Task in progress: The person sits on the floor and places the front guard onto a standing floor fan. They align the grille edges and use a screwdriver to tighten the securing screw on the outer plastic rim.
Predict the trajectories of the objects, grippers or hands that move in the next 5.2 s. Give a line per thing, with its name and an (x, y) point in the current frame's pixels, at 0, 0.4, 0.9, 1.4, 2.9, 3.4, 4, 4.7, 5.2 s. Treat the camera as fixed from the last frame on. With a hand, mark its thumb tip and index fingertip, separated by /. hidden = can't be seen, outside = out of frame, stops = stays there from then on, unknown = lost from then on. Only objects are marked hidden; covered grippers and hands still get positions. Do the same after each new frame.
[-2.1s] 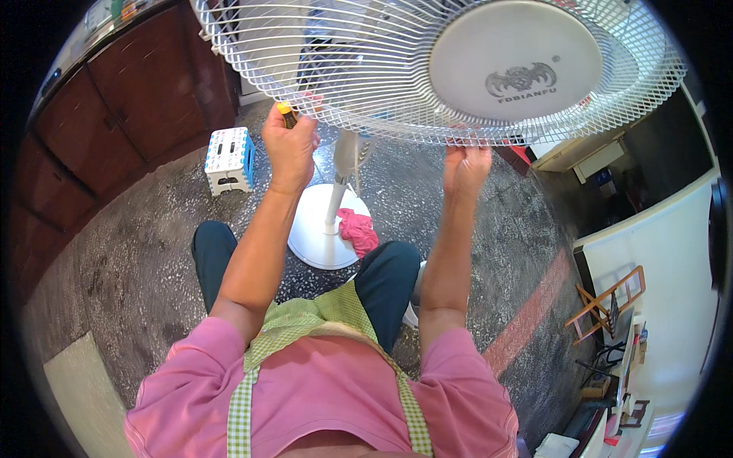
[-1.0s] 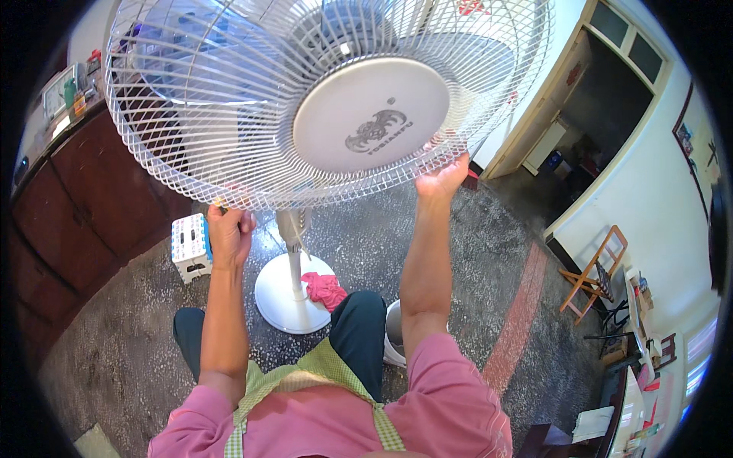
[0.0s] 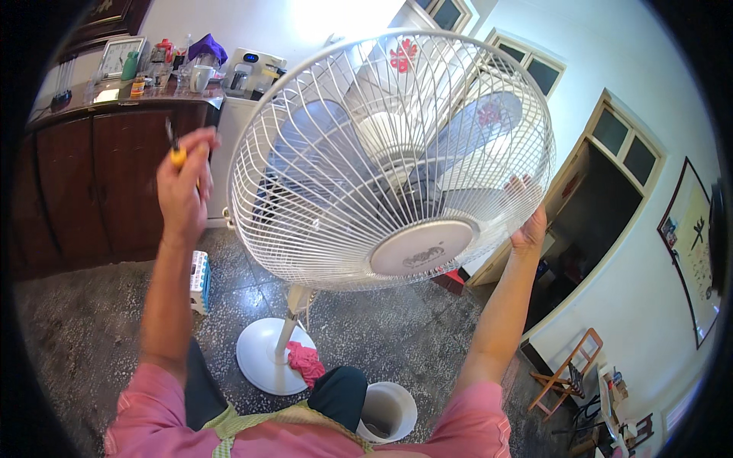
yellow and black screwdriver: (178, 156) (415, 12) (423, 4) outside (238, 321) (239, 309) (254, 304) (243, 259) (242, 257)
white wire fan guard: (401, 189) (404, 183) (398, 183) (408, 182) (362, 229) stops
left hand: (201, 147)/(208, 131) (434, 38)/(416, 40) (433, 25)/(425, 36) (443, 25)/(426, 35) (142, 365)/(146, 361) outside (123, 375)/(127, 381) (233, 209)/(247, 194) (234, 195)/(245, 200)
right hand: (537, 188)/(522, 177) (551, 152)/(535, 148) (551, 152)/(534, 144) (559, 154)/(543, 145) (241, 295)/(232, 317) (238, 290)/(232, 301) (257, 292)/(247, 291) (241, 265)/(242, 249) (246, 250)/(247, 235)

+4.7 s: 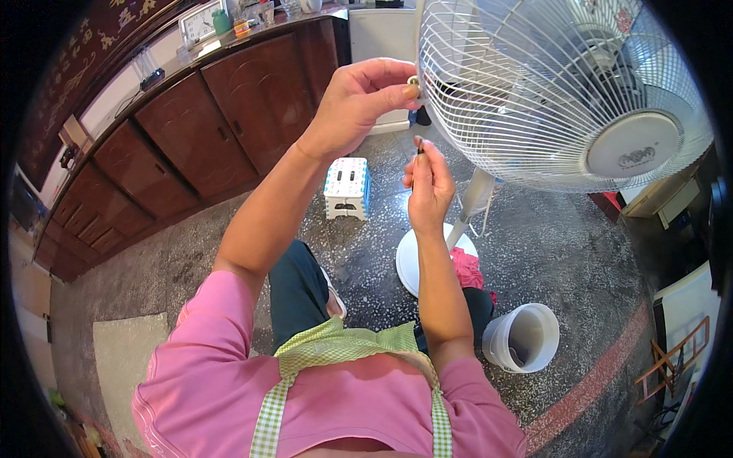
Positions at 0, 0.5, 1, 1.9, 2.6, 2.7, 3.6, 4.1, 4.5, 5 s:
yellow and black screwdriver: (419, 152) (418, 150) (417, 142) (417, 126) (413, 114) (412, 111) (416, 126) (413, 119) stops
left hand: (409, 90)/(422, 75) (408, 75)/(419, 81) (413, 76)/(423, 86) (404, 79)/(415, 79) (388, 64)/(405, 60) (388, 62)/(405, 59) (384, 64)/(403, 59) (393, 68)/(413, 66) (398, 75)/(400, 69) (407, 88)/(406, 75)
right hand: (417, 158)/(417, 141) (422, 142)/(421, 126) (421, 136)/(420, 122) (414, 131)/(414, 122) (410, 116)/(412, 106) (409, 115)/(411, 104) (406, 115)/(411, 111) stops

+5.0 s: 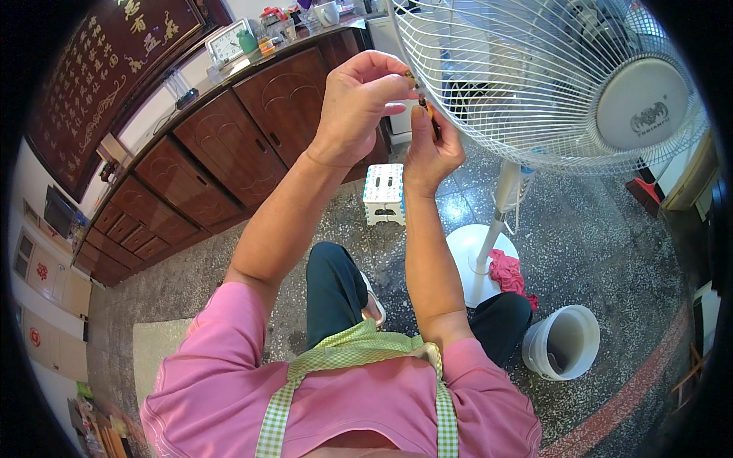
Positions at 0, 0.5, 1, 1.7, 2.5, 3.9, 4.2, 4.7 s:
left hand: (410, 83)/(408, 71) (403, 75)/(403, 69) (393, 75)/(399, 67) (395, 72)/(399, 66) (402, 74)/(403, 68) (411, 73)/(408, 64) stops
right hand: (417, 111)/(428, 104) (413, 119)/(426, 110) (415, 123)/(426, 115) (425, 126)/(426, 120) (451, 128)/(439, 122) (457, 131)/(445, 125) (460, 132)/(444, 132) (459, 130)/(445, 124)

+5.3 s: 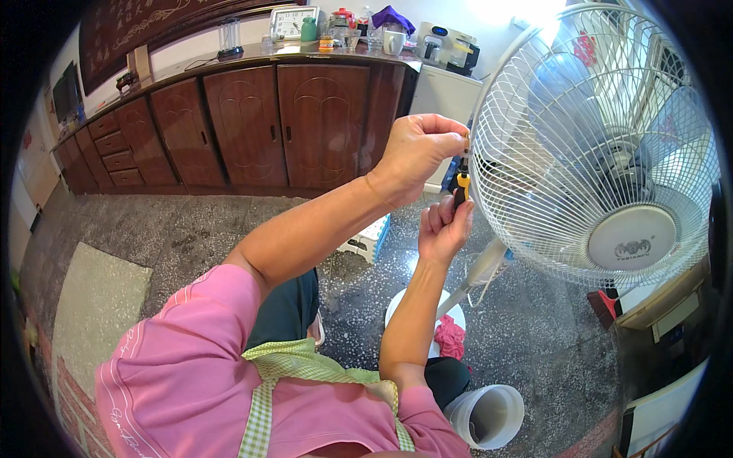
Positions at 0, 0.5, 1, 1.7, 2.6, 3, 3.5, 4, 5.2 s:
right hand: (469, 205)/(460, 191) (475, 203)/(461, 190) (468, 205)/(457, 190) (472, 197)/(465, 192) (472, 207)/(465, 196) (477, 203)/(461, 194) (478, 205)/(462, 198) (476, 204)/(461, 195) (486, 208)/(466, 196)

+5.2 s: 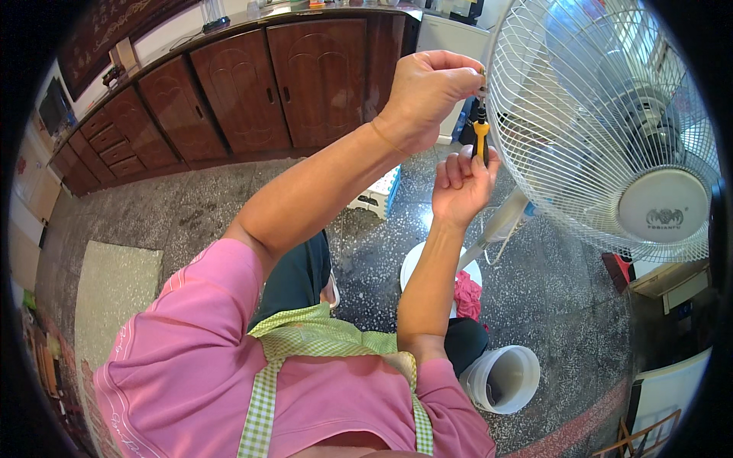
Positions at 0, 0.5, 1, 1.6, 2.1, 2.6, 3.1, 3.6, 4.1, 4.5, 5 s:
yellow and black screwdriver: (481, 133) (478, 136) (468, 132) (467, 131) (479, 134) (481, 136) (485, 151) (478, 229) (599, 275) (593, 259) (591, 263)
white wire fan guard: (623, 140) (623, 140) (623, 140) (623, 140) (623, 140) (623, 140) (623, 140) (623, 140) (630, 170) (628, 161) (628, 178)
left hand: (480, 76)/(481, 70) (473, 75)/(475, 70) (461, 68)/(465, 63) (458, 67)/(465, 64) (477, 77)/(479, 70) (478, 77)/(480, 72) (465, 75)/(475, 69) (457, 100)/(470, 85) (490, 154)/(498, 144) (475, 154)/(483, 145) (484, 163)/(491, 149)
right hand: (506, 160)/(484, 146) (484, 161)/(483, 148) (468, 151)/(469, 144) (475, 153)/(468, 145) (491, 162)/(473, 149) (500, 162)/(465, 155) (508, 174)/(470, 164) (501, 225)/(494, 221) (630, 261)/(622, 250) (623, 241)/(617, 234) (625, 245)/(615, 235)

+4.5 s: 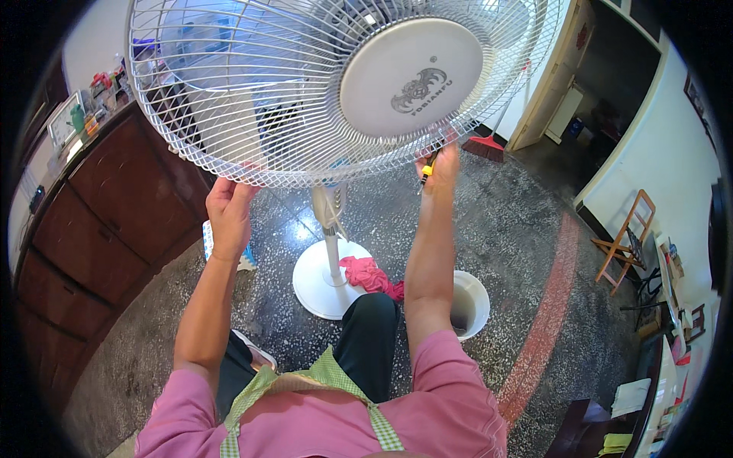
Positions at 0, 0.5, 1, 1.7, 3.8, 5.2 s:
yellow and black screwdriver: (429, 166) (430, 170) (424, 162) (410, 165) (468, 146) (494, 144)
white wire fan guard: (372, 69) (377, 83) (362, 68) (401, 50) (344, 47) (355, 39)
left hand: (244, 179)/(247, 164) (256, 180)/(255, 163) (250, 178)/(248, 166) outside unknown
right hand: (447, 129)/(438, 129) (451, 131)/(436, 132) (453, 126)/(438, 127) (446, 130)/(436, 125) (493, 110)/(484, 91) (514, 102)/(492, 97)

